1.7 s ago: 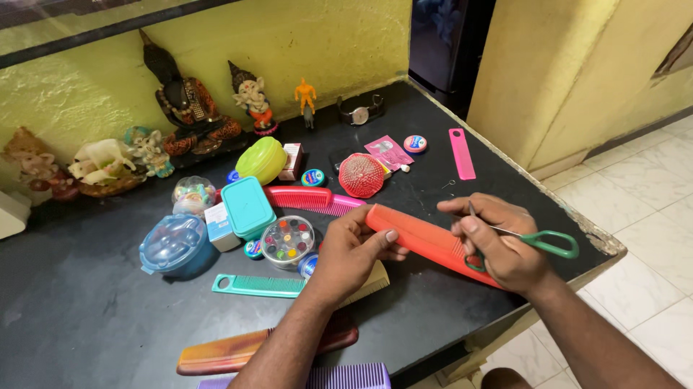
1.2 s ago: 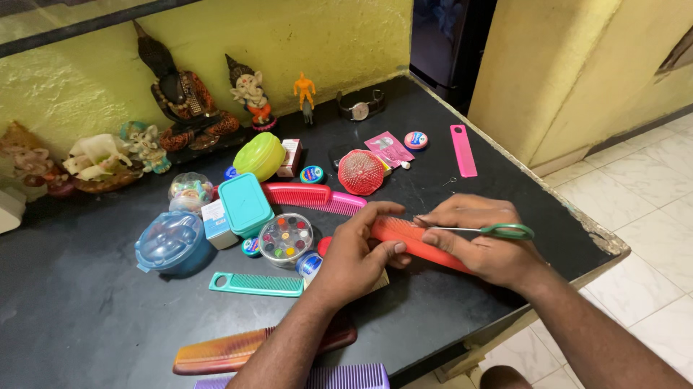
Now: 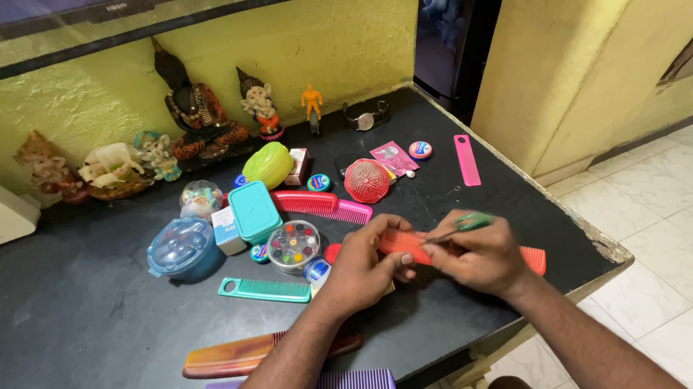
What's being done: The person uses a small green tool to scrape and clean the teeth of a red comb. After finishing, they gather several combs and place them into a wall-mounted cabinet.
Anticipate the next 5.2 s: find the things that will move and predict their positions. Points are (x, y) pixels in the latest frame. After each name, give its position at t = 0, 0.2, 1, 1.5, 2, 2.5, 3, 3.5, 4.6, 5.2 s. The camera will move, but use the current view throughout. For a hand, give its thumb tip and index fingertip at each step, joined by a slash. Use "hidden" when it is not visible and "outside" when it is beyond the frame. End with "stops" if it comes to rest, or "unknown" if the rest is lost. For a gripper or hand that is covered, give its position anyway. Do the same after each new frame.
green-handled scissors: (455, 229) (460, 232) (462, 219) (457, 238) (447, 236) (447, 223) (448, 220) (450, 227) (510, 193) (475, 195)
left hand: (407, 255)/(410, 231) (408, 256)/(410, 231) (411, 257)/(413, 236) (414, 257)/(415, 238) (417, 261)/(415, 240) (416, 262)/(414, 241) (419, 265)/(418, 241) (419, 265)/(418, 243) (416, 259)/(414, 229) (412, 255)/(405, 233)
right hand: (427, 245)/(430, 240) (430, 248)/(435, 243) (429, 232)/(435, 229) (429, 246)/(435, 242) (430, 249)/(434, 245) (428, 242)/(437, 239) (430, 238)/(438, 233) (429, 243)/(435, 238) (464, 217)/(468, 211) (436, 214)/(435, 207)

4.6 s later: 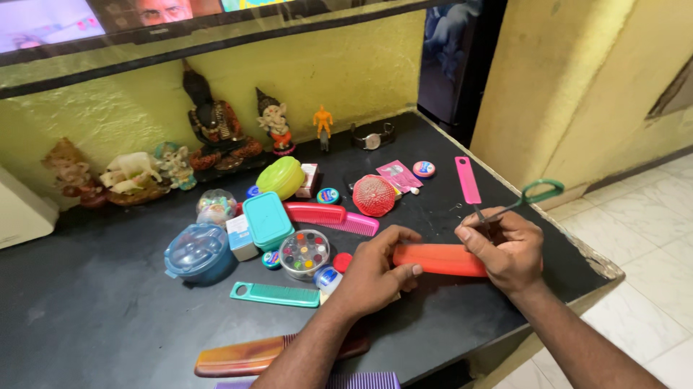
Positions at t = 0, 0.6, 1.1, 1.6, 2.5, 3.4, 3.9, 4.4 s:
green-handled scissors: (509, 209) (477, 211) (474, 243) (466, 222) (477, 232) (470, 244) (461, 245) (467, 246)
left hand: (420, 269)/(419, 241) (417, 266)/(410, 245) (416, 263)/(404, 238) (416, 261)/(404, 234) (415, 264)/(404, 237) (414, 264)/(405, 244) (415, 267)/(405, 248) (418, 269)/(406, 250)
right hand: (466, 231)/(469, 226) (439, 228)/(438, 221) (440, 244)/(438, 232) (450, 231)/(442, 225) (444, 243)/(440, 236) (431, 252)/(430, 245) (430, 255)/(426, 249) (437, 258)/(429, 255)

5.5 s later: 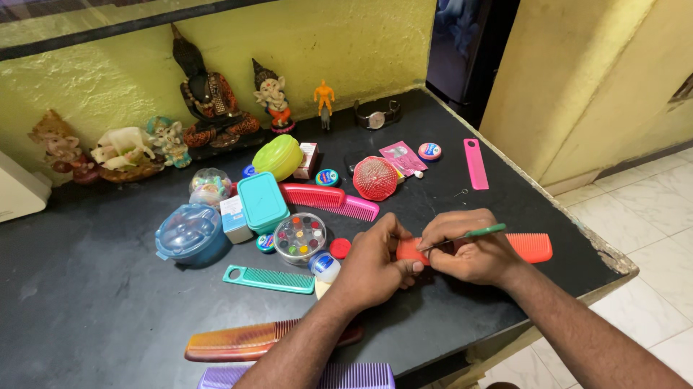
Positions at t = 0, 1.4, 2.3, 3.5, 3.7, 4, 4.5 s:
large orange-red comb: (474, 250) (474, 250) (457, 254) stops
green-handled scissors: (463, 236) (474, 235) (511, 223) (478, 234) (472, 235) (474, 241) (466, 223)
left hand: (420, 262)/(406, 244) (420, 265)/(406, 245) (415, 250)/(411, 230) (402, 244)/(403, 223) stops
right hand: (430, 250)/(426, 246) (435, 246)/(436, 243) (465, 219)/(463, 207) (443, 243)/(443, 237) (440, 243)/(440, 236) (441, 246)/(442, 240) (439, 233)/(440, 228)

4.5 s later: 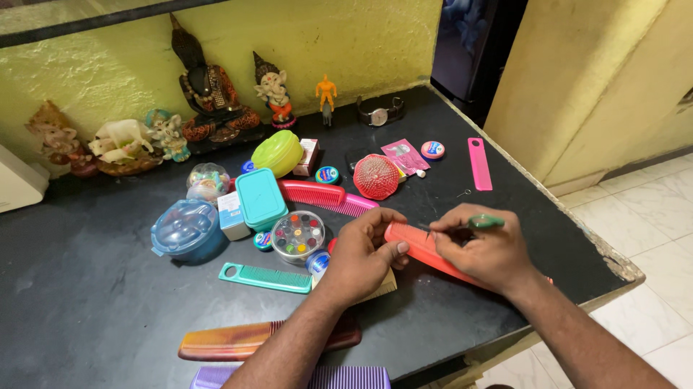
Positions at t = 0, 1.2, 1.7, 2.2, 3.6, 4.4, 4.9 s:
large orange-red comb: (455, 258) (457, 260) (455, 259) (463, 255) (449, 257) (464, 297) (461, 297)
green-handled scissors: (468, 225) (468, 221) (476, 232) (464, 244) (478, 252) (494, 273) (494, 278)
left hand: (405, 244)/(406, 223) (406, 245)/(407, 224) (404, 246)/(405, 224) (399, 243)/(402, 225) (407, 254)/(416, 238) stops
right hand: (440, 235)/(441, 229) (437, 235)/(440, 229) (443, 246)/(445, 242) (432, 248)/(438, 242) (448, 264)/(449, 255) (446, 266)/(452, 260) (443, 260)/(447, 259)

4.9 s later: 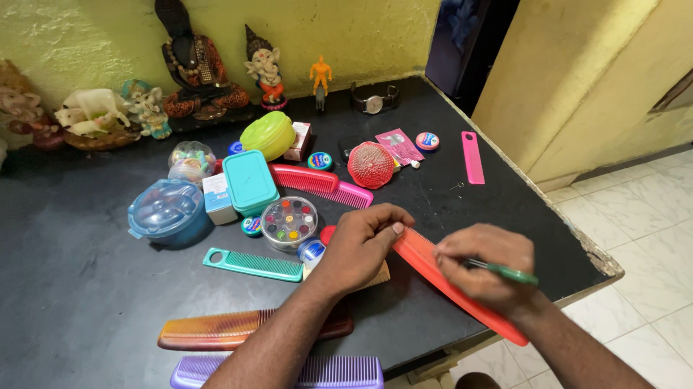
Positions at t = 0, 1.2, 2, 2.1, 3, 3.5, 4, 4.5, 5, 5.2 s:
large orange-red comb: (455, 285) (457, 285) (458, 287) (459, 288) (462, 286) (457, 297) (438, 271) (431, 234) (549, 139) (554, 128)
green-handled scissors: (489, 267) (483, 254) (488, 268) (494, 263) (507, 270) (540, 191) (489, 216) (478, 222) stops
left hand: (401, 227)/(406, 224) (403, 225)/(411, 224) (404, 228)/(412, 224) (405, 229)/(412, 224) (399, 231)/(406, 227) (402, 233)/(409, 233) (375, 219)/(384, 219) (385, 206)/(388, 210) (386, 207)/(390, 194) (388, 208)/(392, 196)
right hand: (438, 248)/(443, 247) (439, 247)/(445, 245) (442, 257)/(449, 256) (444, 255)/(449, 253) (454, 256)/(460, 253) (496, 200)/(502, 194) (480, 199)/(499, 168) (460, 269)/(452, 222) (545, 187)/(546, 180) (558, 174)/(563, 157)

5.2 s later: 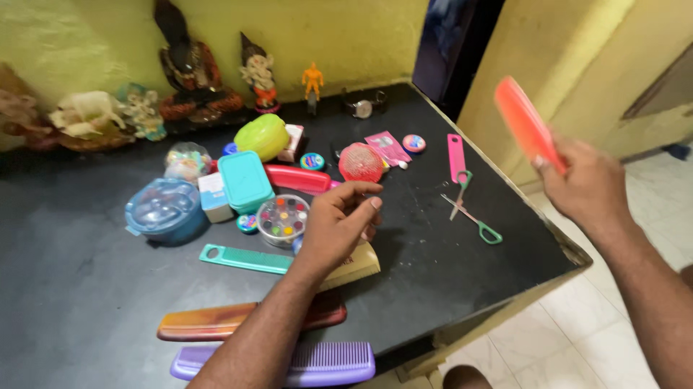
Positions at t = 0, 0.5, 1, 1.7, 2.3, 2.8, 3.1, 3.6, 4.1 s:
large orange-red comb: (531, 128) (542, 142) (386, 305) (222, 387) (231, 382) (253, 356) (239, 369) (215, 354) (221, 256)
amber-brown comb: (251, 319) (251, 319) (251, 319) (251, 319) (227, 332) (251, 318) hidden hidden hidden
purple comb: (273, 363) (273, 363) (273, 363) (273, 363) (231, 349) (255, 325) hidden hidden hidden
left hand: (377, 204)/(381, 194) (364, 198)/(368, 191) (199, 182)/(191, 165) outside/(182, 370) outside/(202, 367) (224, 384)/(231, 328) (212, 384)/(208, 361) (196, 360)/(182, 353) (139, 295)/(110, 263)
right hand: (536, 170)/(540, 154) (560, 192)/(569, 169) (436, 330)/(418, 311) outside/(241, 364) outside/(245, 344) outside/(245, 306) outside/(262, 354) (239, 361)/(229, 330) (243, 295)/(238, 270)

